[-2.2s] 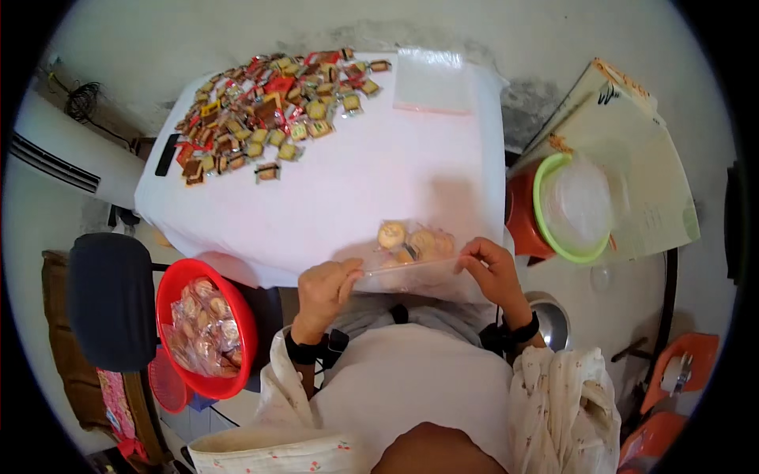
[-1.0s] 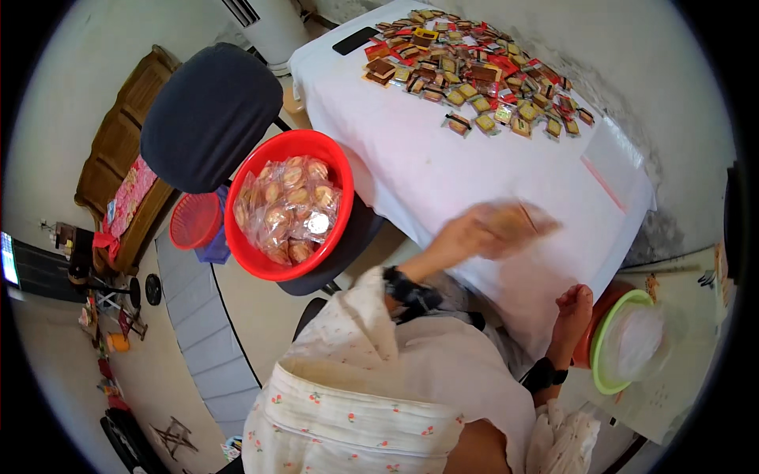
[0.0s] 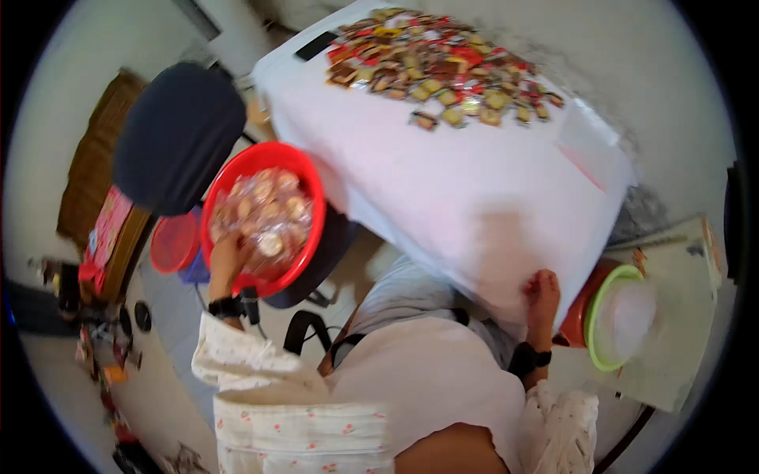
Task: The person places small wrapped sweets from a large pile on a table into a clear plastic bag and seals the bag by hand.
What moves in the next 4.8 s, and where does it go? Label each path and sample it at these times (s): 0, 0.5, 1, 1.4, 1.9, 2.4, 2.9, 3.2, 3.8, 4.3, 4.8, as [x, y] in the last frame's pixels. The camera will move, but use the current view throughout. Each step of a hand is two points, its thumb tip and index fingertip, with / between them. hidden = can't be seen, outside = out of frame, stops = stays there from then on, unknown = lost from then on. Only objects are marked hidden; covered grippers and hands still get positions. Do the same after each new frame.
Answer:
clear zip bag with red strip: hidden hidden hidden [587, 137] [590, 135] [544, 162] [532, 181] [568, 165] [519, 197] [530, 194] [578, 178]
left hand: [251, 242]/[244, 242] [308, 202]/[307, 190] [471, 197]/[474, 196] [467, 200]/[470, 198] [468, 198]/[471, 196] [500, 194]/[498, 187] [478, 196]/[480, 197] [543, 190]/[557, 186] [500, 242]/[516, 220] [502, 226]/[516, 217] [532, 204]/[551, 193]
right hand: [544, 272]/[539, 276] [528, 272]/[522, 272] [577, 194]/[580, 190] [573, 168]/[575, 169] [584, 163]/[585, 165] [527, 203]/[531, 204] [550, 214]/[556, 215] [541, 224]/[548, 224] [530, 260]/[543, 245] [542, 242]/[555, 221] [590, 223]/[599, 205]

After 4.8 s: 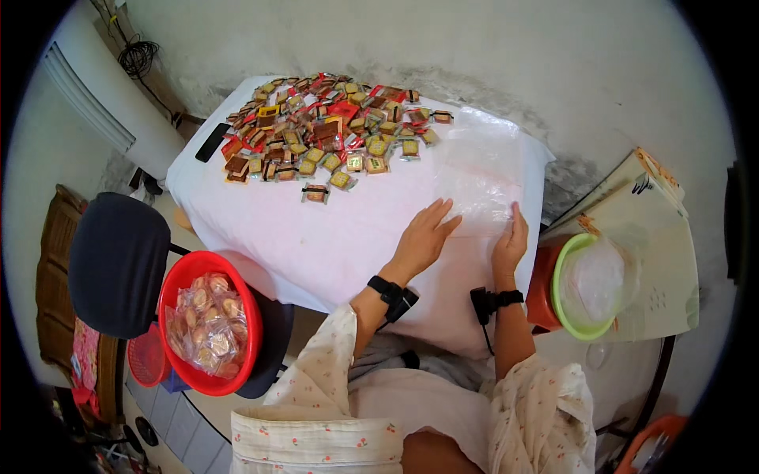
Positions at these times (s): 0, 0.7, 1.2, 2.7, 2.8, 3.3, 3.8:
yellow wrapped square sweet: [314, 193] [316, 195] [360, 222] [385, 249] stops
yellow wrapped square sweet: [377, 147] [377, 147] [377, 147] [377, 147] [377, 147] [376, 143] [423, 219]
left hand: [444, 233]/[458, 215] [327, 199]/[310, 183] [349, 217]/[349, 209] [363, 210]/[365, 201] [358, 195]/[358, 184] [383, 161]/[372, 139] [418, 213]/[425, 198]
right hand: [512, 223]/[516, 203] [502, 226]/[505, 211] [501, 225]/[505, 210] [497, 227]/[502, 213] stops

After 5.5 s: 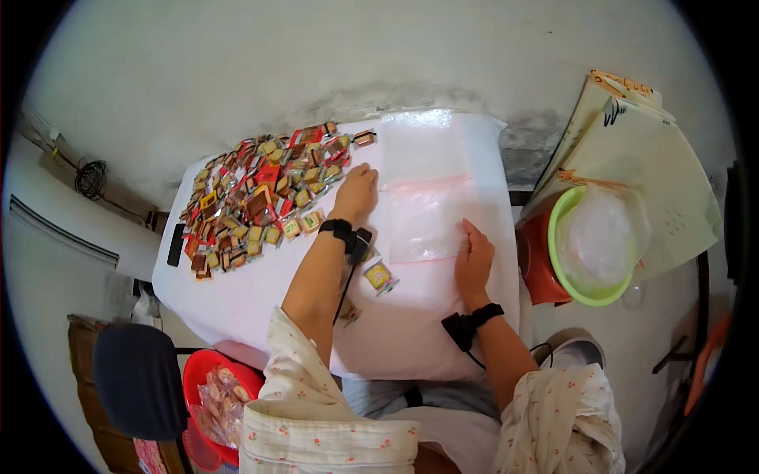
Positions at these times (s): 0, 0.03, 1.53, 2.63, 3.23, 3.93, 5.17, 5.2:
yellow wrapped square sweet: [273, 236] [273, 236] [273, 236] [269, 244] [307, 294] [296, 302] stops
yellow wrapped square sweet: [254, 248] [254, 248] [254, 248] [254, 248] [254, 248] [254, 248] [294, 286] [292, 287]
left hand: [369, 183]/[372, 176] [371, 187]/[375, 178] [340, 228]/[343, 220] [279, 252]/[269, 239] [324, 291]/[315, 272] [305, 243]/[289, 227] [314, 296]/[299, 274] [317, 295]/[303, 273]

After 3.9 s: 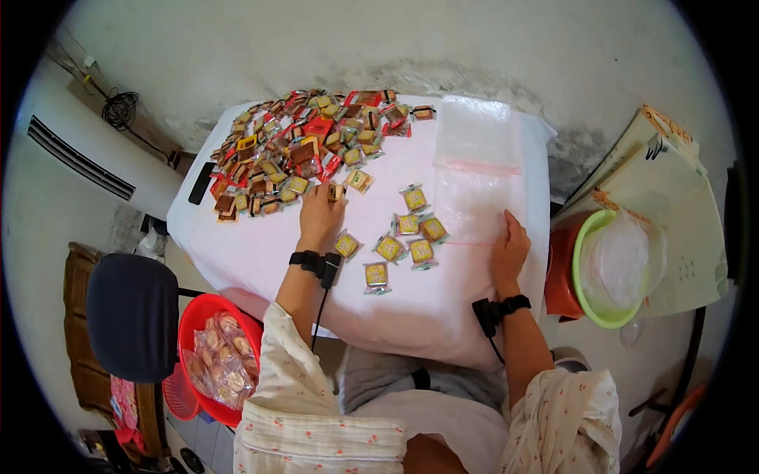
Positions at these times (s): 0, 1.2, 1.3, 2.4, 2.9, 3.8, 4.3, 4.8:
yellow wrapped square sweet: [389, 248] [389, 248] [389, 248] [376, 255] [369, 251] stops
yellow wrapped square sweet: [408, 224] [408, 224] [408, 224] [408, 224] [405, 225] [403, 264] stops
yellow wrapped square sweet: [433, 229] [433, 229] [433, 229] [433, 229] [433, 235] [420, 288] stops
yellow wrapped square sweet: [345, 245] [345, 245] [345, 245] [345, 245] [345, 245] [351, 237] [353, 234] [364, 224]
yellow wrapped square sweet: [288, 194] [332, 241] [331, 241] [324, 262] stops
yellow wrapped square sweet: [298, 185] [298, 185] [298, 185] [298, 185] [298, 185] [298, 185] [298, 185] [281, 202]
left hand: [344, 202]/[331, 183] [342, 258]/[332, 232] [346, 257]/[337, 231] [371, 260]/[372, 243] [434, 264]/[441, 236] [366, 236]/[360, 214] [365, 239]/[360, 219] [306, 203]/[301, 191]

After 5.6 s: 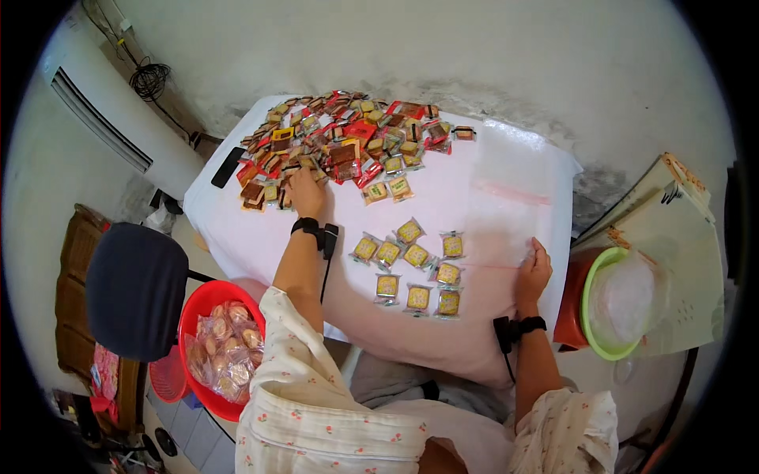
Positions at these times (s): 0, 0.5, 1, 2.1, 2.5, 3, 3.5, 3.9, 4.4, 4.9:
clear zip bag with red strip: [502, 231] [502, 231] [502, 231] [520, 240] [524, 246] [514, 275] [504, 280] [411, 264] [410, 274] [508, 275]
yellow wrapped square sweet: [387, 286] [387, 286] [387, 286] [387, 286] [397, 277] [402, 262] [399, 257] stops
yellow wrapped square sweet: [415, 255] [415, 255] [415, 255] [450, 228] stops
yellow wrapped square sweet: [447, 274] [447, 274] [447, 274] [447, 274] [447, 274] [447, 274] [447, 274] [447, 274] [483, 253] [574, 374]
yellow wrapped square sweet: [452, 245] [452, 245] [452, 245] [467, 213] stops
yellow wrapped square sweet: [388, 252] [388, 252] [388, 252] [426, 224] [433, 220] stops
yellow wrapped square sweet: [305, 166] [345, 228] [371, 255] [396, 236] stops
left hand: [320, 181]/[309, 171] [344, 231]/[337, 216] [389, 288]/[368, 247] [470, 265]/[462, 223] [407, 274]/[369, 235] [430, 286]/[408, 251] [439, 285]/[453, 271] [380, 307]/[385, 289] [380, 309]/[384, 292] [461, 282]/[478, 268]
right hand: [533, 252]/[533, 240] [533, 251]/[535, 238] [532, 253]/[535, 236] [545, 270]/[549, 256] [544, 274]/[550, 257] [545, 294]/[546, 279] [529, 296]/[540, 268] [457, 302]/[485, 257] [473, 253]/[488, 240] [539, 344]/[565, 327]

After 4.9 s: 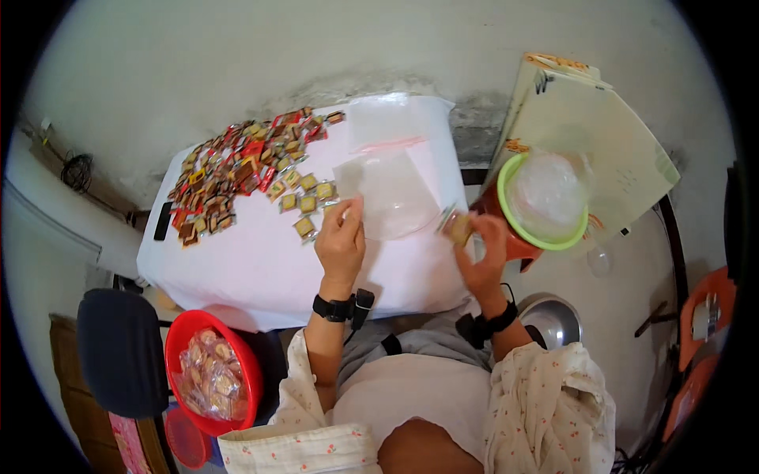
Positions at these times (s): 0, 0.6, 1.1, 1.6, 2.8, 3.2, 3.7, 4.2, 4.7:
clear zip bag with red strip: [385, 193] [396, 209] [403, 212] [407, 213] [407, 220] [402, 219] stops
yellow wrapped square sweet: [457, 228] [420, 237] [430, 236] [430, 236] [430, 236] [431, 210] [424, 204] [424, 193] [424, 185]
left hand: [356, 219]/[360, 199] [378, 254]/[382, 237] [419, 276]/[420, 258] [413, 269]/[411, 243] [412, 286]/[413, 264] stops
right hand: [455, 245]/[468, 218] [427, 248]/[442, 225] [434, 253]/[433, 243] [434, 262]/[434, 255] [406, 275]/[406, 256] [397, 259]/[405, 232] [390, 252]/[402, 223] [390, 241]/[402, 213] [391, 229]/[407, 202]

